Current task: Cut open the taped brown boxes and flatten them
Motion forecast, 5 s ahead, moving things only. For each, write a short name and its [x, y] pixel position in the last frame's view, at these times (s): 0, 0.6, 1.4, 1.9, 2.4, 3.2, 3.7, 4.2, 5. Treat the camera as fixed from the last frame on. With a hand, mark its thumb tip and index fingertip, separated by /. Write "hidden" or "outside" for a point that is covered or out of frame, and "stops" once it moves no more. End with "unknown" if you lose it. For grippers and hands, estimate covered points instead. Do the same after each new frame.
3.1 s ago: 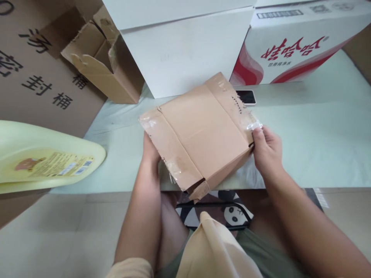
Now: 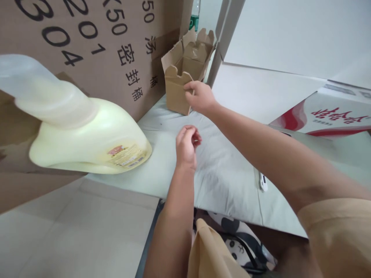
small brown cardboard box: [183, 79] [267, 161] [267, 166] [265, 166] [268, 167] [253, 160] [273, 144] [270, 167] [267, 178]
left hand: [191, 129]/[192, 132] [227, 133]/[232, 136] [243, 134]/[236, 130] [242, 134]/[236, 126] [243, 139]/[243, 134] unknown
right hand: [187, 95]/[182, 92] [295, 174]/[314, 173] [305, 192]/[289, 175] [313, 195]/[291, 176] [310, 195]/[291, 177] [304, 189]/[278, 165] [296, 195]/[289, 168] [307, 195]/[281, 171] [301, 198]/[273, 165]

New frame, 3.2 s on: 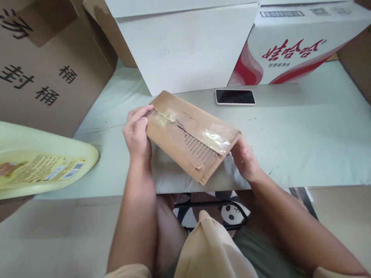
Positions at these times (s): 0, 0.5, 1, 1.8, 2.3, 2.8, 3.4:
small brown cardboard box: [191, 136] [203, 113] [206, 139] [199, 152] [199, 152] [210, 156] [207, 155]
white utility knife: [227, 148] [227, 148] [227, 148] [227, 148] [226, 137] [232, 134] [214, 141]
right hand: [240, 152]/[222, 132] [233, 160]/[229, 133] [238, 157]/[224, 138] [228, 163]/[214, 134] [229, 144]/[228, 144] [238, 146]/[225, 140] [222, 156]/[209, 156]

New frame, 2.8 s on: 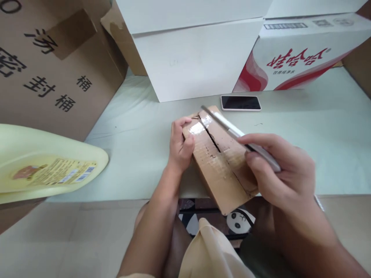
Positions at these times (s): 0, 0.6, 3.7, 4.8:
small brown cardboard box: [220, 161] [218, 160] [199, 136] [208, 135]
white utility knife: [242, 140] [224, 146] hidden hidden
left hand: [193, 135]/[190, 121] [192, 135]/[191, 124] [153, 122]/[153, 136] [167, 130]/[166, 125]
right hand: [249, 152]/[236, 146] [233, 161]/[220, 161] [237, 144]/[235, 149] [255, 135]/[246, 135]

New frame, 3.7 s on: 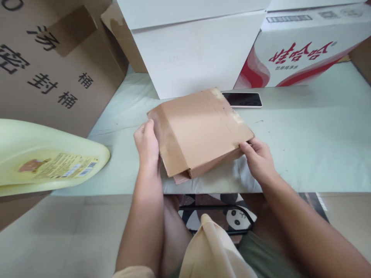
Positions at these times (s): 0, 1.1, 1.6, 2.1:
small brown cardboard box: [198, 133] [207, 132] [199, 140] [192, 119]
left hand: [153, 118]/[152, 132] [166, 127]/[165, 122] unknown
right hand: [236, 141]/[235, 146] [255, 132]/[245, 132] [250, 135]/[244, 141] [255, 131]/[256, 127]

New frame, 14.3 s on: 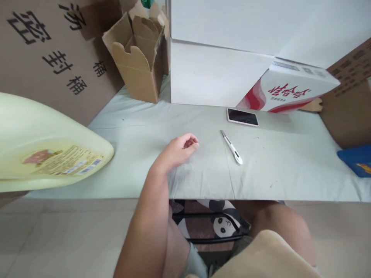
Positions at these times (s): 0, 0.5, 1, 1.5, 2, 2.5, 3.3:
small brown cardboard box: [137, 60] [137, 60] [137, 60] [137, 60] [145, 84] [232, 147] [235, 149]
left hand: [197, 145]/[196, 147] [198, 146]/[197, 147] [191, 143]/[191, 145] [176, 135]/[177, 135] [120, 123]/[117, 121] [179, 114]/[197, 128] [207, 124]/[209, 126]

